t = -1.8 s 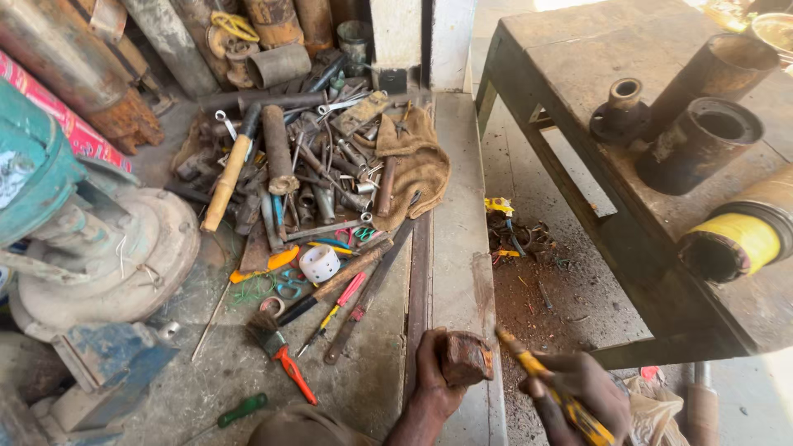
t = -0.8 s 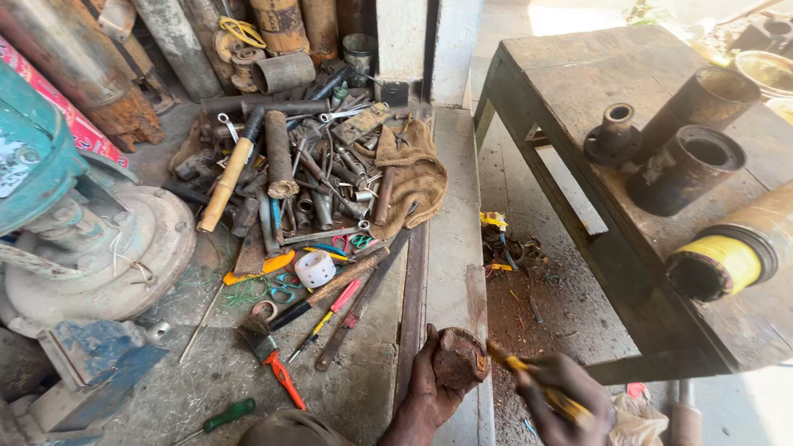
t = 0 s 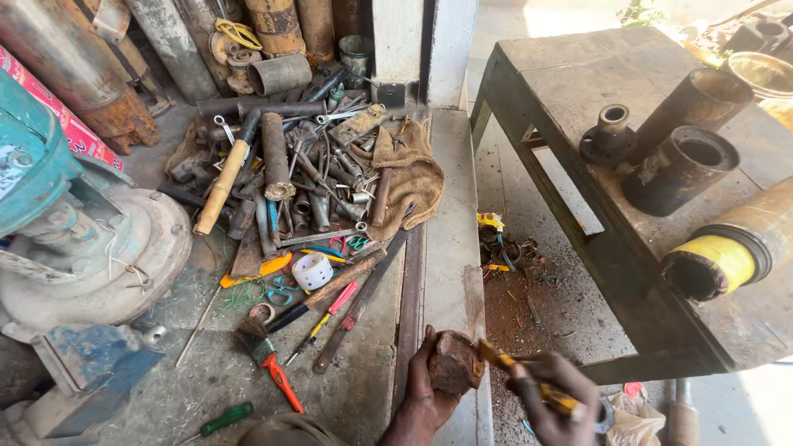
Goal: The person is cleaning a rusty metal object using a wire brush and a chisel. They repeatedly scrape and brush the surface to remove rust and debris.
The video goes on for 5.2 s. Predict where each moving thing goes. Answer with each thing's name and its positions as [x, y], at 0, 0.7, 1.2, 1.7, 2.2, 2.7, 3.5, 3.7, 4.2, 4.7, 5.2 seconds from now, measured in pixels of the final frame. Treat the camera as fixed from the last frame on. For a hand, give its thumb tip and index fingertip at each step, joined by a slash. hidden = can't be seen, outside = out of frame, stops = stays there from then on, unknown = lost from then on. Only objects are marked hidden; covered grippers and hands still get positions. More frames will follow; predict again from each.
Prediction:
yellow chisel: [532, 380] [546, 383] [553, 381] [539, 389] [523, 398] [508, 388] [513, 394] [550, 405] [560, 398] [553, 388] [513, 375]
left hand: [430, 329]/[459, 335] [430, 331]/[460, 339] [432, 327]/[461, 338] [439, 330]/[469, 344] [436, 334]/[462, 346] [439, 334]/[457, 358] [426, 326]/[456, 338] [425, 331]/[447, 339] [426, 330]/[443, 340] [430, 328]/[451, 337] [420, 324]/[449, 333]
right hand: [523, 372]/[523, 377] [518, 372]/[522, 375] [529, 372]/[530, 375] [516, 373]/[522, 371] [506, 387]/[513, 376] [503, 390]/[508, 387] [515, 386]/[515, 397] [520, 380]/[522, 390] [543, 373]/[535, 376] [534, 371]/[527, 380] [524, 364]/[519, 371]

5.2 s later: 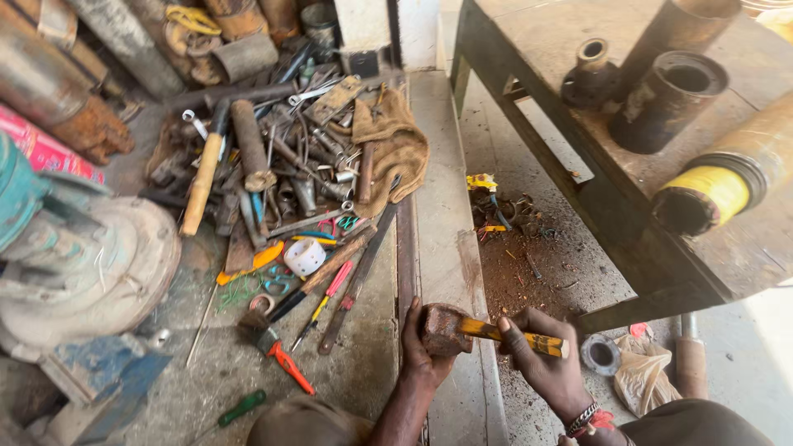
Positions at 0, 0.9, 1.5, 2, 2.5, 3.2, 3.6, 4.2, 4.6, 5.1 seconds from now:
rusty flanged metal cup: [445, 331] [517, 350] [517, 332] [456, 324] [462, 325] [450, 329] [448, 328] [447, 331] [457, 334] [460, 335]
yellow chisel: [512, 337] [538, 313] [582, 309] [537, 332] [533, 328] [563, 347] [507, 349] [502, 351] [529, 342] [516, 343]
left hand: [417, 298]/[447, 303] [539, 383]/[511, 332] [548, 380]/[488, 297] [428, 301]/[444, 307] [449, 309]/[455, 305] [435, 309]/[440, 298] [435, 308]/[440, 303] [446, 312]/[448, 305] stops
right hand: [521, 325]/[518, 332] [546, 309]/[533, 305] [596, 308]/[581, 294] [528, 328]/[519, 314] [532, 323]/[526, 321] [566, 343]/[549, 324] [519, 345]/[514, 345] [507, 345]/[503, 349] [518, 337]/[514, 338] [515, 340]/[513, 346]

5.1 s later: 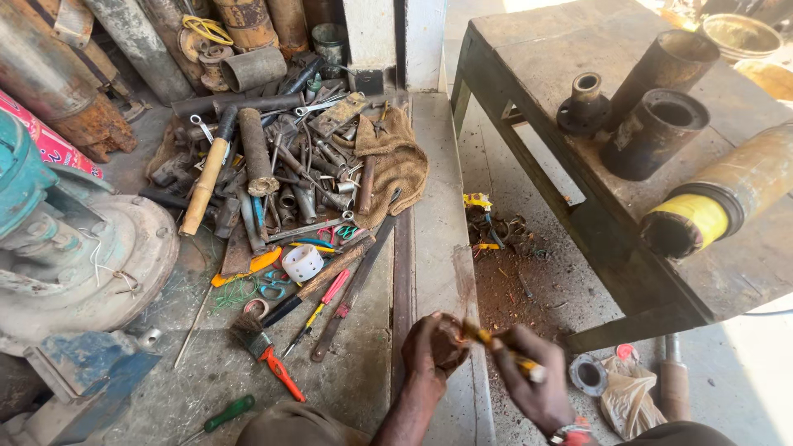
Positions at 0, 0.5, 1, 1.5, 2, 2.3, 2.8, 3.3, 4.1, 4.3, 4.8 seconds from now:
yellow chisel: [503, 351] [497, 352] [512, 361] [536, 352] [523, 351] [530, 349] [526, 364] [500, 354] [530, 360] [549, 353] [532, 364]
left hand: [441, 318]/[440, 316] [439, 316]/[442, 320] [438, 318]/[441, 324] [436, 318]/[439, 324] [435, 315]/[438, 325] [438, 315]/[443, 321] [446, 312]/[450, 317] [450, 316]/[461, 323] [446, 316]/[448, 315] [446, 317]/[449, 313] [444, 318]/[443, 310]
right hand: [502, 348]/[500, 353] [502, 344]/[503, 350] [505, 356]/[506, 359] [522, 345]/[519, 350] [516, 342]/[513, 352] [522, 340]/[518, 348] [517, 353]/[515, 363] [508, 349]/[508, 355] [513, 352]/[512, 359] [541, 344]/[537, 351] [526, 355]/[523, 356]

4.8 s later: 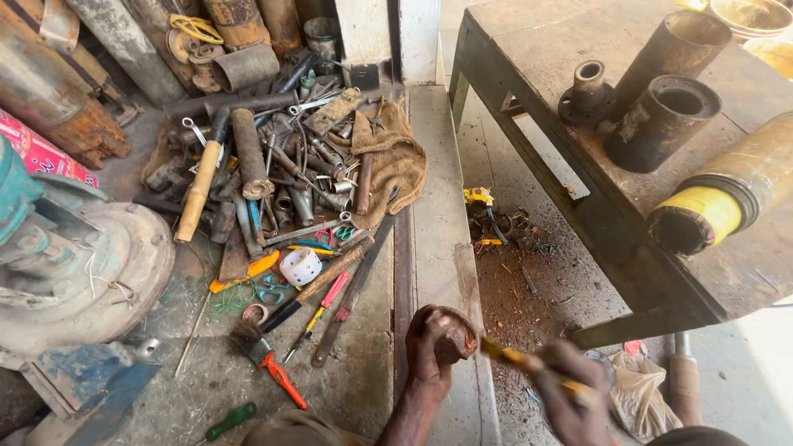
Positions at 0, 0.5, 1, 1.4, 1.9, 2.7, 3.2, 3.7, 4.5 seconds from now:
yellow chisel: [537, 369] [509, 366] [556, 366] [505, 371] [546, 374] [560, 373] [523, 374] [508, 365] [544, 354]
right hand: [530, 360]/[527, 360] [522, 363]/[522, 363] [544, 365]/[542, 358] [512, 369]/[512, 369] [518, 376]/[520, 368] [549, 363]/[547, 367] [517, 365]/[519, 378] [516, 354]/[519, 362] [536, 355]/[540, 367]

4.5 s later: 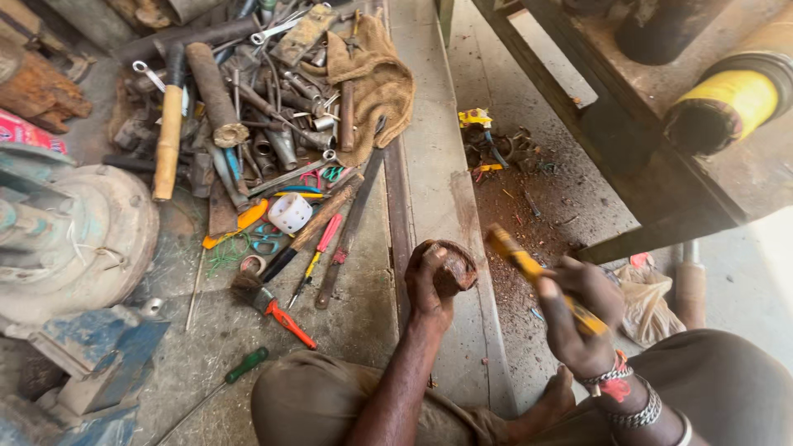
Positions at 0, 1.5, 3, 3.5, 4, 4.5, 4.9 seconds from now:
rusty flanged metal cup: [454, 268] [449, 268] [456, 279] [457, 275] [475, 287] [455, 275] [502, 282]
yellow chisel: [545, 280] [554, 296] [512, 301] [546, 301] [582, 250] [510, 272] [530, 249]
left hand: [438, 261]/[447, 259] [436, 256]/[437, 251] [445, 259]/[450, 256] [448, 264]/[448, 257] [501, 286]/[490, 266] [434, 261]/[443, 254] [495, 287]/[487, 268]
right hand: [536, 282]/[541, 293] [527, 297]/[529, 297] [514, 296]/[520, 304] [514, 298]/[521, 304] [581, 232]/[580, 242] [500, 276]/[490, 263] [531, 253]/[521, 242]

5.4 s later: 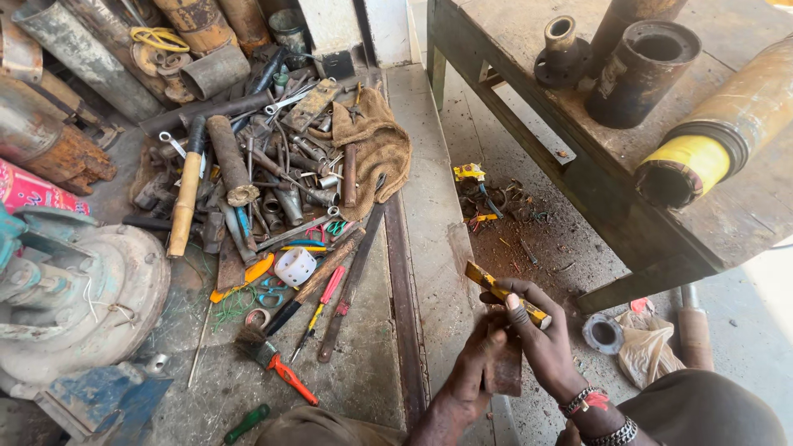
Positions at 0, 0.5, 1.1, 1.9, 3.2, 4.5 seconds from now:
rusty flanged metal cup: [503, 361] [463, 338] [458, 336] [462, 337] [474, 343] [464, 342]
yellow chisel: [508, 295] [542, 346] [484, 366] [503, 376] [515, 374] [496, 364]
left hand: [496, 334]/[504, 309] [429, 307]/[451, 312] [436, 309]/[450, 318] [435, 316]/[449, 323] [448, 310]/[466, 316] [448, 309]/[461, 319]
right hand: [509, 298]/[498, 283] [543, 345]/[532, 333] [492, 366]/[489, 359] [488, 367]/[489, 369] [504, 365]/[508, 366] [496, 369]/[505, 374]

